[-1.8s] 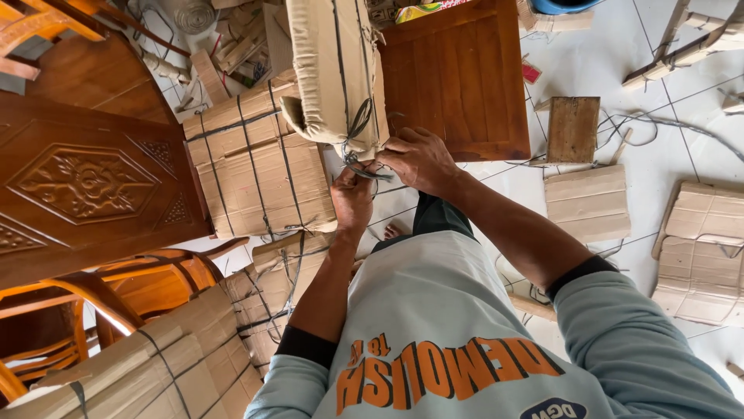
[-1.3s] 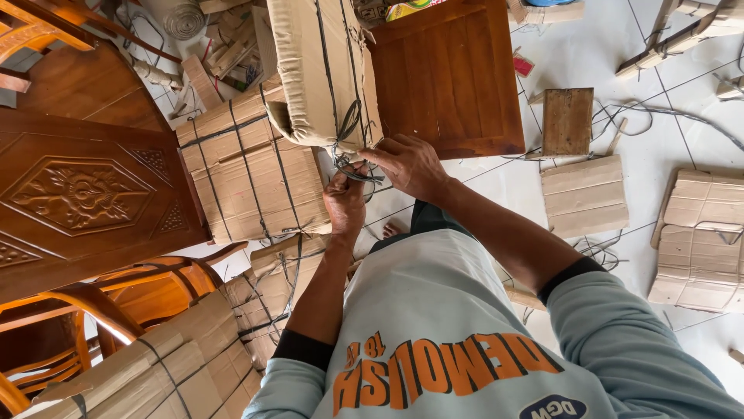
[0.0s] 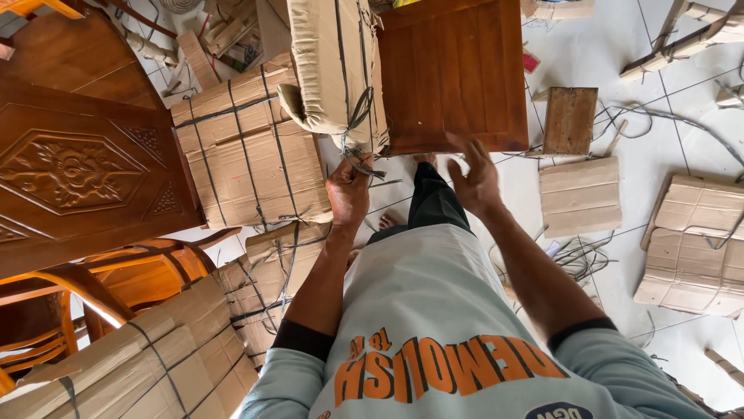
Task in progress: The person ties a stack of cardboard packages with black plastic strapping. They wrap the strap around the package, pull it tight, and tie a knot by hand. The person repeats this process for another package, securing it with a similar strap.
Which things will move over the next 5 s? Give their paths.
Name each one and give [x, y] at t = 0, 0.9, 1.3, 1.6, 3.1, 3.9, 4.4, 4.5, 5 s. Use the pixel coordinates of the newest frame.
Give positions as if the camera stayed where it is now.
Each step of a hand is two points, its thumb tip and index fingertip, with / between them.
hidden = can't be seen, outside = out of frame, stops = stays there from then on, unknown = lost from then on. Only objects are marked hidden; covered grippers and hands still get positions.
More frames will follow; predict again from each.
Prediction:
left hand: [369, 160]/[371, 158] [321, 157]/[331, 166] [300, 134]/[313, 152] [300, 134]/[314, 149] [370, 164]/[373, 164] [364, 165]/[367, 172] [365, 159]/[370, 166] [369, 157]/[373, 164] [352, 159]/[357, 158]
right hand: [450, 163]/[447, 136] [414, 119]/[408, 130] [401, 59]/[396, 81] [381, 36]/[380, 62] [377, 172]/[364, 157] [435, 119]/[445, 116] [380, 161]/[377, 164] [368, 151]/[367, 158] [366, 150]/[367, 155]

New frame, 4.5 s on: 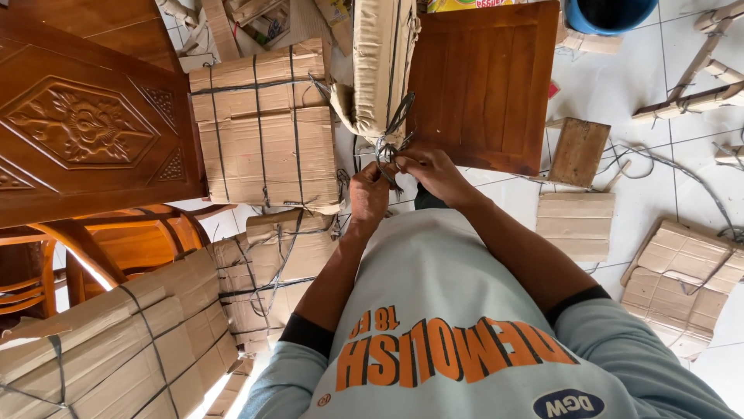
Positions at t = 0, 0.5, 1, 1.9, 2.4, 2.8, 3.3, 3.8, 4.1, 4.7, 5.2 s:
black plastic strap: [387, 152] [386, 151] [386, 153] [387, 151] [388, 152] [389, 150] [389, 151] [386, 153] [391, 150] [396, 148] [372, 167]
left hand: [396, 164]/[399, 171] [379, 162]/[383, 162] [383, 169]/[374, 153] [386, 173]/[379, 153] [386, 174]/[382, 154] [385, 175]/[380, 155] [381, 176]/[386, 173] [349, 157]/[354, 171] [335, 145]/[343, 157] [336, 144]/[347, 129] [339, 176]/[345, 183]
right hand: [397, 158]/[394, 164] [394, 156]/[394, 161] [402, 156]/[399, 151] [394, 160]/[397, 162] [403, 159]/[401, 156] [401, 158]/[398, 165] [422, 135]/[411, 142] [421, 117]/[416, 130] [422, 113]/[423, 136] [404, 95]/[413, 111] [414, 120]/[407, 124]

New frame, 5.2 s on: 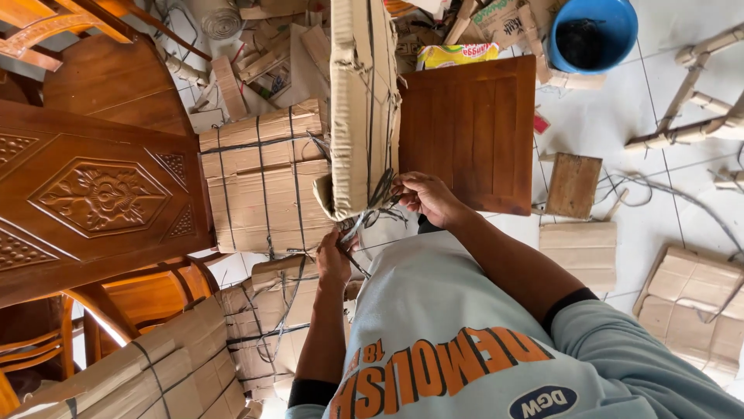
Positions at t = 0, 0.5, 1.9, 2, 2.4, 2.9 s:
left hand: [336, 228]/[342, 234] [349, 288]/[349, 288] [514, 271]/[491, 267] [519, 263]/[496, 259] [544, 256]/[513, 244] [573, 241]/[541, 237]
right hand: [402, 178]/[395, 182] [446, 248]/[436, 245] [626, 281]/[621, 279] [629, 289]/[621, 286] [623, 280]/[621, 277] [634, 220]/[633, 216]

